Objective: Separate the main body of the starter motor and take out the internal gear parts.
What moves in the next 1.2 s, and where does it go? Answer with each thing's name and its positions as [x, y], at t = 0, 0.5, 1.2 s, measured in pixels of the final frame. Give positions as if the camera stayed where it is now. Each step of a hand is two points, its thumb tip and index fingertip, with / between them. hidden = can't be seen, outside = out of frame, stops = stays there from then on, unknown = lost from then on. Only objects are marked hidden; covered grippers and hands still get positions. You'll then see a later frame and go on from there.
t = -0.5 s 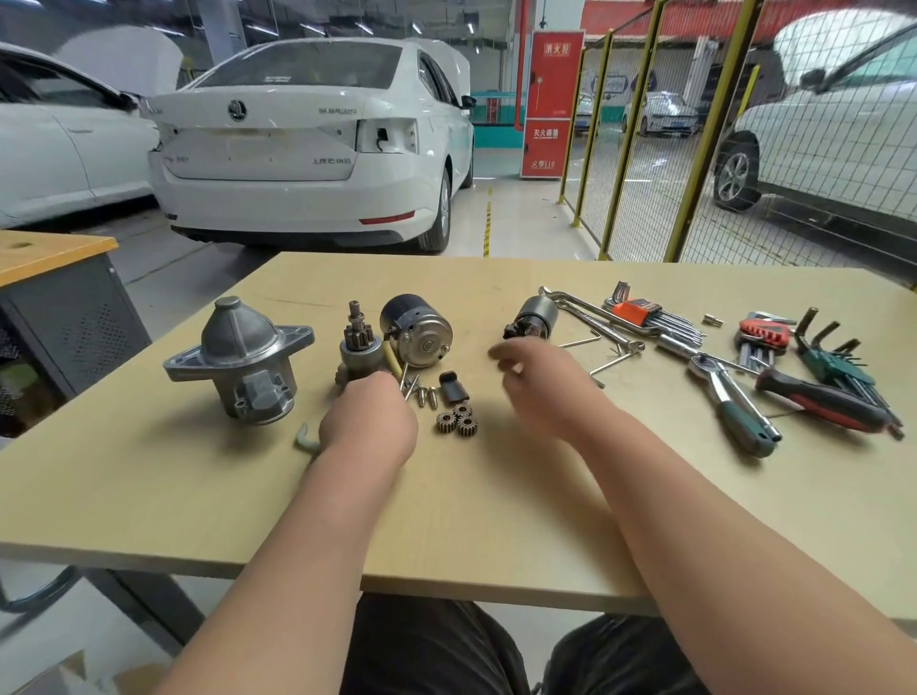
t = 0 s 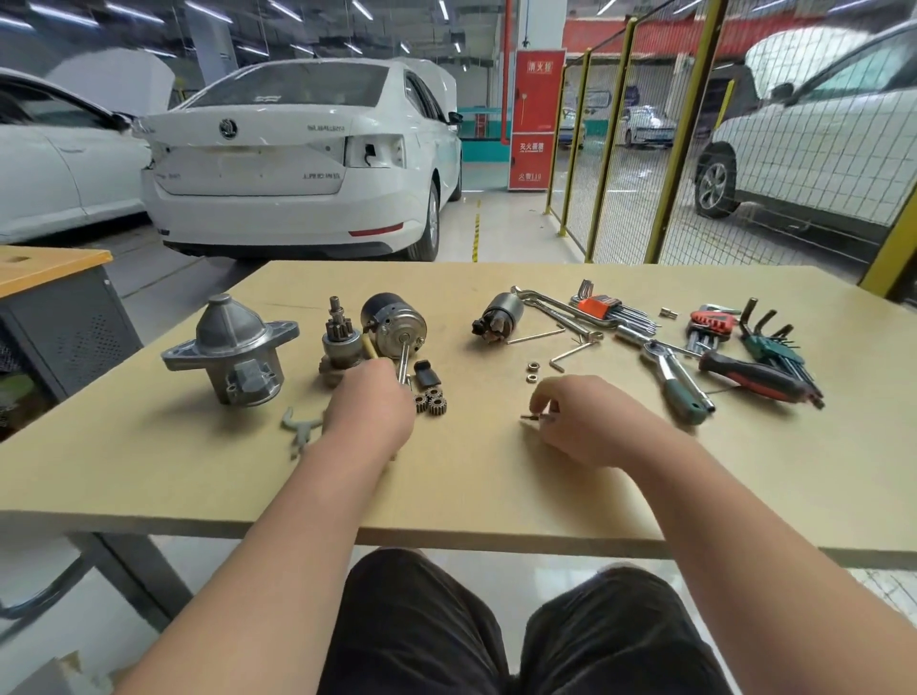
small socket with screwdriver bit: [540, 417] [594, 357] [589, 378]
pair of long metal through bolts: [404, 363] [381, 380] [376, 385]
left hand: [395, 381]/[395, 380] [368, 397]/[377, 389] [362, 403]/[365, 387]
right hand: [542, 414]/[524, 402] [591, 368]/[577, 352] [456, 355]/[461, 375]

